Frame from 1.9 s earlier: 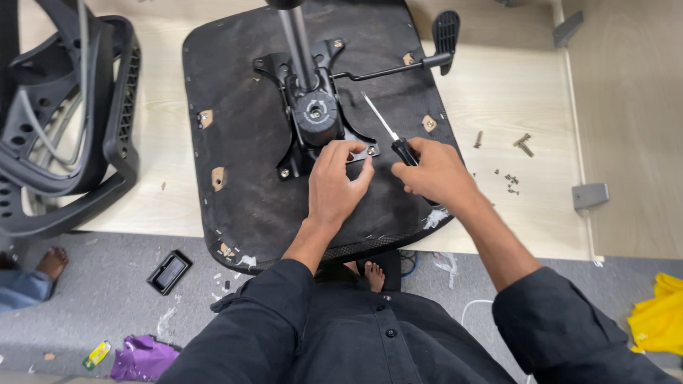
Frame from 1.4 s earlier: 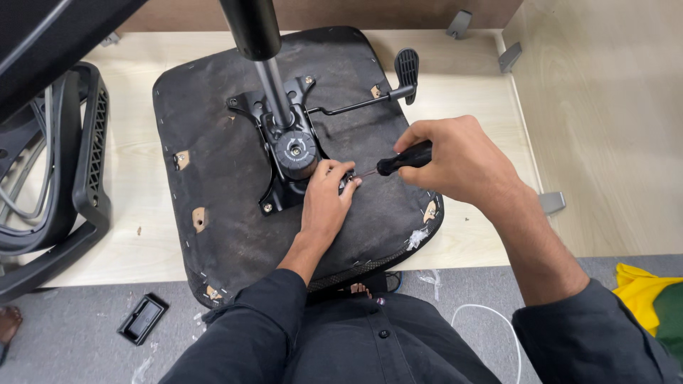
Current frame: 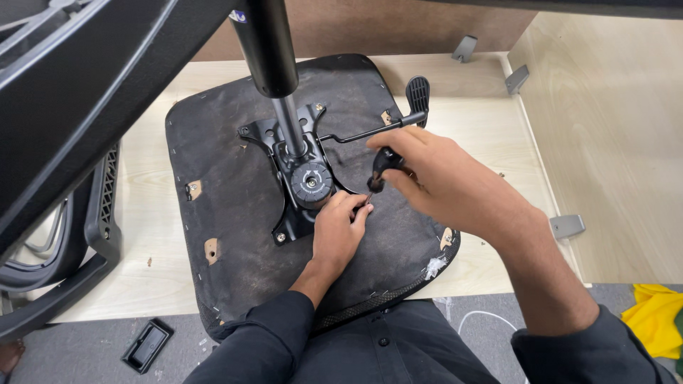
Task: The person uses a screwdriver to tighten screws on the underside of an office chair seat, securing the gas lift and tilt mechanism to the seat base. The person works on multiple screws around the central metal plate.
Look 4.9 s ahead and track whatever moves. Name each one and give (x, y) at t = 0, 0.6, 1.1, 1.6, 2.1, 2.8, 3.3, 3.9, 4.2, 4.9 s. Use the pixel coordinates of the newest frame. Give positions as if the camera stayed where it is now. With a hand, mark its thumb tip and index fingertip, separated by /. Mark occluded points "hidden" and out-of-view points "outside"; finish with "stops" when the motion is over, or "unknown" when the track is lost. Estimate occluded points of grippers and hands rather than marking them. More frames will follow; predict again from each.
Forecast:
right hand: (387, 178)/(374, 144) (385, 179)/(383, 131) (388, 173)/(389, 143) (389, 169)/(385, 138) (391, 181)/(388, 154) (389, 184)/(396, 166) (386, 180)/(398, 177) (383, 191)/(391, 176) (387, 184)/(402, 177) (387, 181)/(402, 171)

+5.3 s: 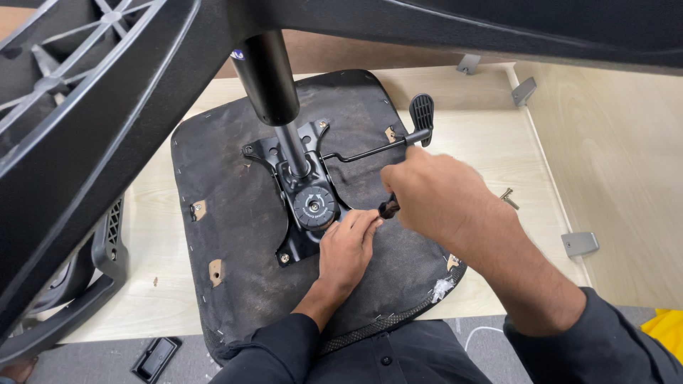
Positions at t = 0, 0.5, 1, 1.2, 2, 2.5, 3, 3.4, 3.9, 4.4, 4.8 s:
black-handled screwdriver: (390, 207) (387, 209) (388, 208) (382, 210) (384, 206) (382, 207) (394, 209) (415, 226) (406, 180) (390, 164) (388, 163)
black office chair seat with gas lift and base: (314, 211) (314, 211) (314, 211) (314, 211) (314, 211) (314, 211) (314, 211) (314, 211) (314, 211) (319, 225) (315, 224)
left hand: (380, 222)/(377, 214) (379, 224)/(375, 215) (379, 222)/(375, 214) (379, 221)/(374, 213) (378, 222)/(374, 214) (378, 222)/(373, 215) (378, 224)/(375, 216) (370, 233)/(367, 216) (368, 243)/(359, 234) (343, 254)/(302, 244) (333, 257)/(294, 242)
right hand: (397, 199)/(399, 186) (396, 210)/(414, 209) (401, 213)/(408, 200) (396, 209)/(402, 201) (394, 210)/(404, 198) (391, 205)/(402, 201) (404, 214)/(412, 199) (439, 241)/(448, 234) (417, 200)/(430, 201) (398, 177)/(398, 154) (399, 177)/(398, 155)

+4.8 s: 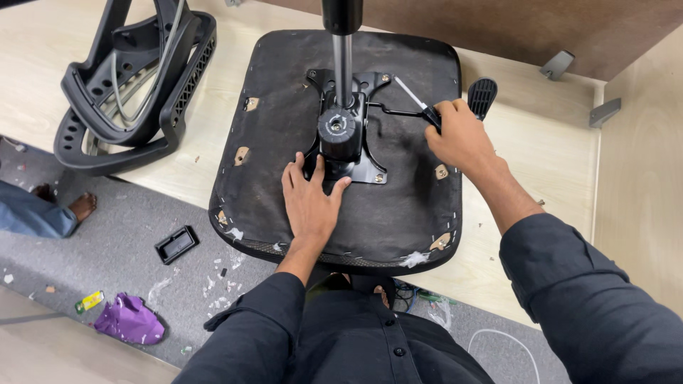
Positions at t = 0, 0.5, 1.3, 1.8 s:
black-handled screwdriver: (427, 111) (411, 133) (391, 153) (358, 169)
left hand: (347, 178)/(317, 156) (322, 170)/(301, 143) (337, 177)/(299, 152) (302, 173)/(285, 135)
right hand: (432, 127)/(438, 108) (418, 149)/(423, 137) (397, 172)/(408, 173) (359, 184)/(365, 198)

